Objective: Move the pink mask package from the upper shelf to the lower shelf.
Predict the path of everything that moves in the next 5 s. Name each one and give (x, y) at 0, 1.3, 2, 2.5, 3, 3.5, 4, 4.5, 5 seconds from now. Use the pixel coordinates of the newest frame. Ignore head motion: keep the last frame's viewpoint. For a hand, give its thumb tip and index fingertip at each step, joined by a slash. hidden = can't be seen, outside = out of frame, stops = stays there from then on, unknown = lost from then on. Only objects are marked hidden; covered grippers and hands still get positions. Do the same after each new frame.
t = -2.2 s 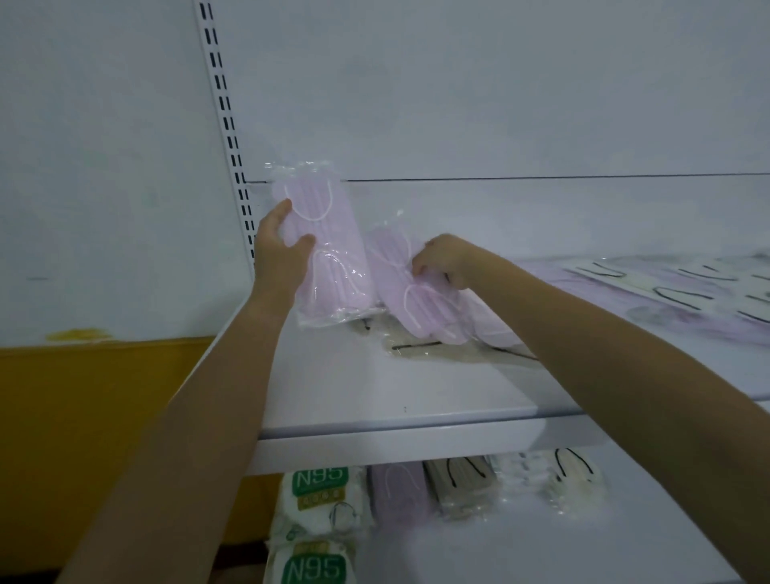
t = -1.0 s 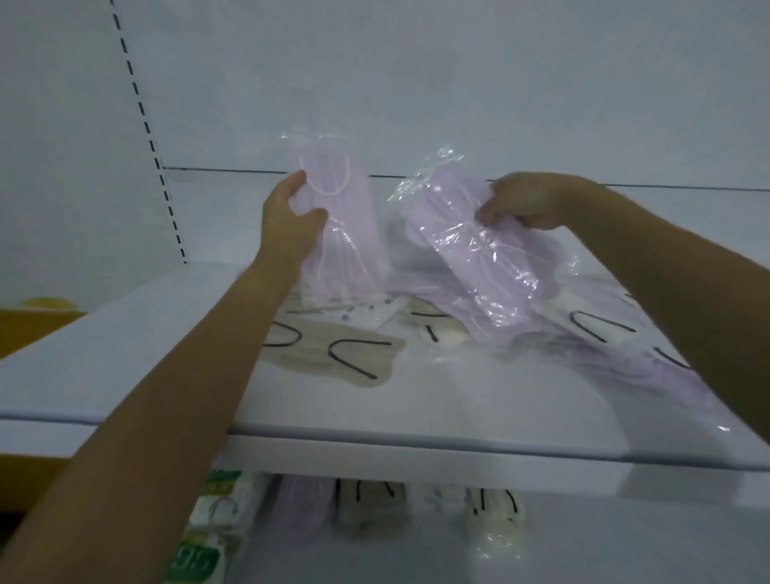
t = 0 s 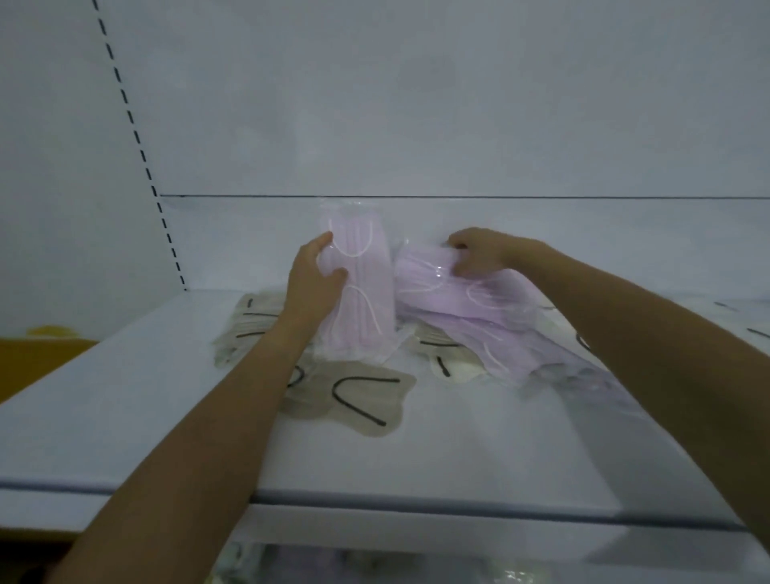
stack of pink mask packages: (357, 283) (349, 272) (368, 259) (380, 263) (365, 265) (373, 273) (395, 285) (415, 273) (519, 267)
bunch of pink mask packages: (463, 289) (412, 223) hidden hidden hidden hidden hidden hidden hidden
pink mask package: hidden (499, 339) (499, 339) (499, 339) (493, 330) (499, 316) hidden hidden hidden
left hand: (338, 268)/(325, 233) (325, 217)/(345, 224) (362, 256)/(346, 233) (373, 260)/(359, 232) (360, 258)/(306, 200) (366, 260)/(365, 233) (385, 264)/(381, 251) (404, 256)/(399, 234) (511, 249)/(503, 228)
right hand: (456, 268)/(449, 252) (425, 213)/(445, 181) (622, 387)/(615, 337) (520, 308)/(573, 294) (491, 325)/(515, 289) (510, 294)/(520, 250) (430, 266)/(459, 225) (666, 332)/(663, 299) (588, 330)/(589, 284)

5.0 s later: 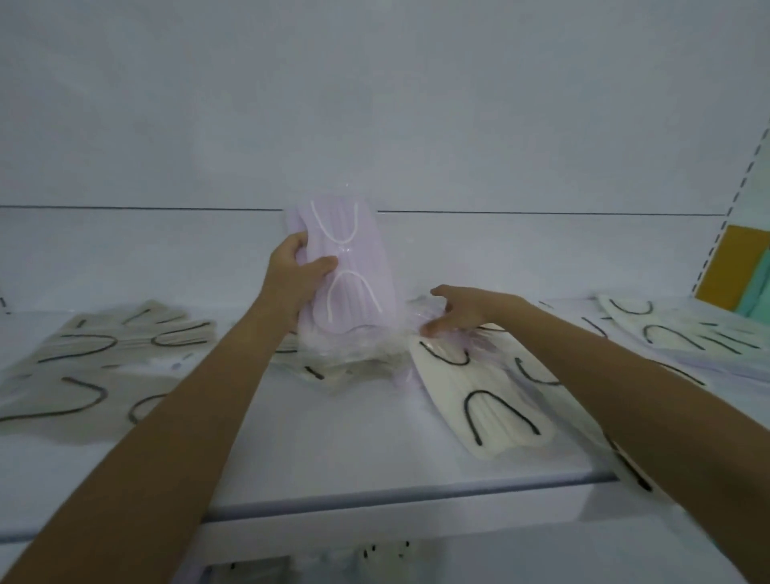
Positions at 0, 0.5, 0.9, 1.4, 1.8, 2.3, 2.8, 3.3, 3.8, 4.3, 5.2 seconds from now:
stack of pink mask packages: (344, 275) (324, 274) (326, 276) (323, 275) (302, 265) (329, 287) (318, 277) (329, 282) (332, 281) (368, 284) outside
bunch of pink mask packages: (459, 323) (459, 323) (462, 328) (436, 305) (453, 194) (393, 260) (429, 233) (389, 226) hidden hidden hidden
left hand: (334, 257)/(326, 238) (314, 261)/(308, 238) (316, 265)/(311, 242) (313, 262)/(307, 239) (288, 255)/(277, 221) (310, 230)/(319, 231) (298, 260)/(289, 222) (320, 255)/(303, 227) (323, 248)/(301, 223) (357, 273)/(340, 232) outside
right hand: (421, 330)/(431, 289) (526, 324)/(510, 295) (461, 331)/(462, 289) (425, 301)/(415, 264) (462, 183)/(479, 148) (387, 235)/(391, 199) (433, 178)/(430, 171) (417, 215)/(441, 185) (369, 263)/(402, 224) (396, 271)/(420, 236) outside

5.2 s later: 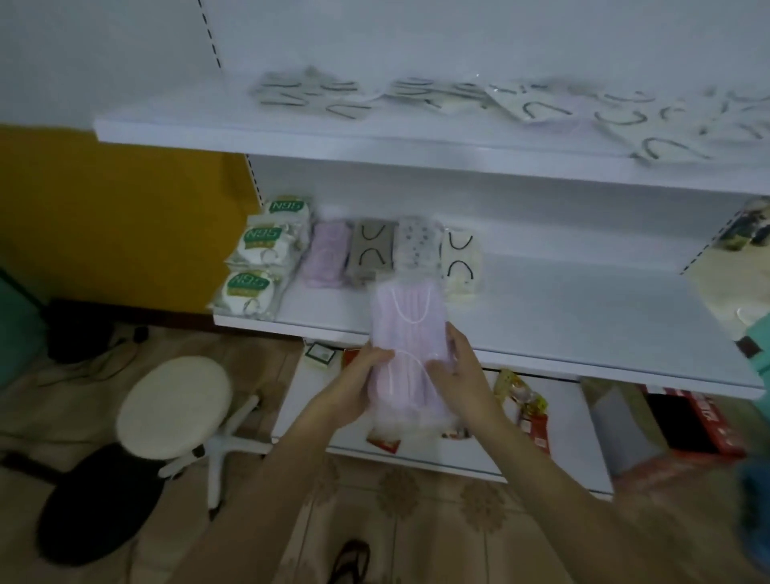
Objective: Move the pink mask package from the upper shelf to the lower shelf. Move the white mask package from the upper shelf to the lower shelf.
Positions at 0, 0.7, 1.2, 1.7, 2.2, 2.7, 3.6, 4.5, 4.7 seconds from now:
stack of pink mask packages: (409, 352) (315, 225) (322, 233) (320, 231) (327, 246) (327, 246) hidden hidden hidden
stack of white mask packages: (530, 103) (530, 103) (530, 103) (530, 103) (530, 103) (530, 103) (525, 110) (591, 55) (569, 84)
white mask package: hidden hidden hidden hidden hidden (648, 137) (648, 137) (666, 111) (661, 111)
left hand: (402, 355)/(403, 339) (308, 244)/(305, 236) (317, 251)/(319, 243) (330, 250)/(329, 238) (369, 308)/(359, 296) (499, 197)/(496, 166) (523, 98)/(507, 77) (584, 38)/(579, 14) (562, 69)/(560, 43)
right hand: (428, 359)/(438, 322) (332, 260)/(338, 240) (338, 259)/(346, 243) (356, 265)/(360, 246) (393, 343)/(403, 309) (523, 231)/(528, 184) (628, 139)/(657, 101) (657, 117)/(674, 88) (654, 118)/(671, 89)

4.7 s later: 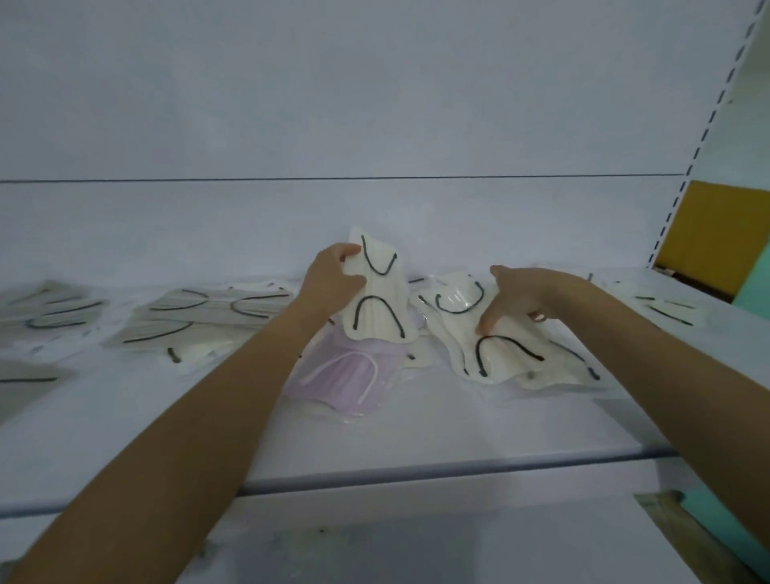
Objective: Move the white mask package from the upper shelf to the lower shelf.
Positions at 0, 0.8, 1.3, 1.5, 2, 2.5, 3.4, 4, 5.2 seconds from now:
stack of white mask packages: (377, 289) (386, 282) (382, 280) (381, 280) (416, 279) (412, 281) (462, 248) (455, 261) (451, 242)
white mask package: (559, 355) (546, 343) (481, 322) (498, 313) (430, 281) hidden hidden hidden hidden
white mask package: hidden hidden (605, 302) (605, 302) (605, 302) (564, 301) hidden hidden hidden
bunch of white mask packages: hidden hidden hidden hidden (675, 306) (675, 306) (675, 306) (595, 293) (603, 196)
left hand: (360, 278)/(354, 246) (363, 275)/(357, 233) (357, 274)/(354, 241) (358, 266)/(351, 239) (398, 274)/(384, 235) (387, 275)/(380, 238) (442, 251)/(444, 242) (433, 261)/(440, 253) (437, 209)/(436, 207)
right hand: (477, 334)/(489, 287) (522, 326)/(530, 276) (472, 311)/(511, 276) (489, 289)/(500, 237) (454, 235)/(485, 214) (548, 298)/(616, 265) (508, 228)/(530, 214) (573, 299)/(558, 264) (538, 200)/(532, 180)

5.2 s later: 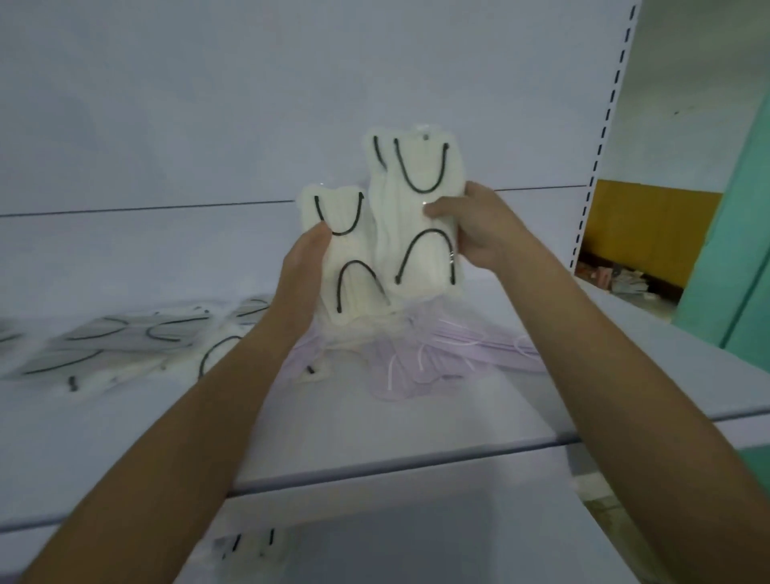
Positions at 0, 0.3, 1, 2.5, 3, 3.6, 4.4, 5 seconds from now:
stack of white mask packages: (345, 259) (280, 250) (284, 287) (276, 265) (268, 279) (268, 286) (228, 277) outside
white mask package: hidden hidden (434, 299) (382, 206) (283, 281) hidden hidden hidden
white mask package: hidden hidden (363, 321) (363, 321) (363, 321) (384, 260) hidden hidden
bunch of pink mask packages: (443, 349) (443, 349) (501, 342) (535, 349) stops
left hand: (331, 228)/(337, 227) (262, 242)/(246, 212) (268, 282)/(256, 251) (261, 259)/(258, 234) (244, 276)/(230, 239) (241, 284)/(243, 249) (191, 283)/(120, 226) outside
right hand: (422, 217)/(424, 197) (343, 240)/(380, 206) (468, 314)/(471, 281) (381, 176)/(395, 143) (354, 261)/(389, 236) (398, 231)/(430, 191) (241, 255)/(297, 210) outside

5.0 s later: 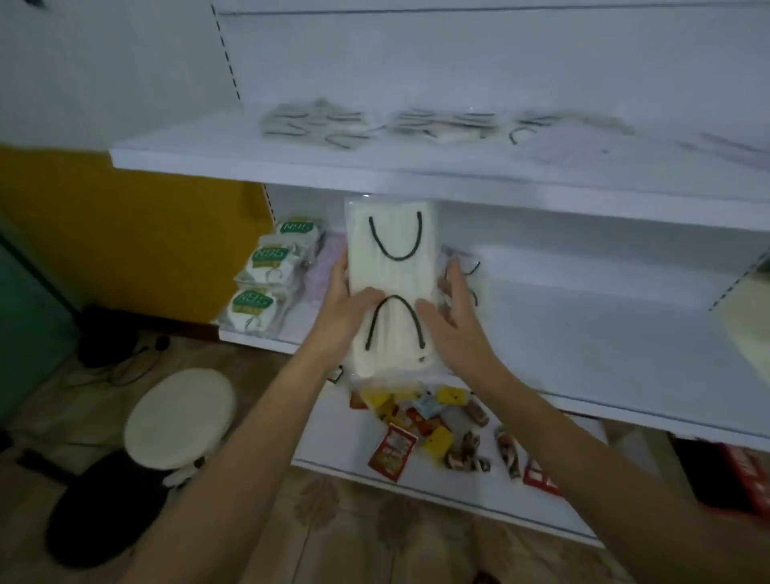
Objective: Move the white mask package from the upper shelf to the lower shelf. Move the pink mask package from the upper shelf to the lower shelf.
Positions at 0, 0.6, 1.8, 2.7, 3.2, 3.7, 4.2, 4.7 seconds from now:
stack of white mask packages: (393, 289) (463, 311) (468, 274) (473, 285) stops
pink mask package: (565, 142) (565, 142) (565, 142) (565, 142) (569, 144) (657, 120) (670, 124) (638, 123)
bunch of pink mask packages: (734, 149) (734, 149) (734, 149) (734, 149) (734, 149) (734, 149) outside (767, 158)
left hand: (379, 290)/(360, 250) (446, 333)/(443, 311) (448, 306)/(439, 288) (485, 124)/(490, 99) (581, 146)/(562, 120) (668, 111)/(672, 89) (665, 106)/(670, 85) (637, 108)/(642, 88)
right hand: (417, 296)/(448, 257) (474, 321)/(486, 304) (469, 299)/(481, 272) (571, 122)/(573, 95) outside outside outside (758, 144)/outside

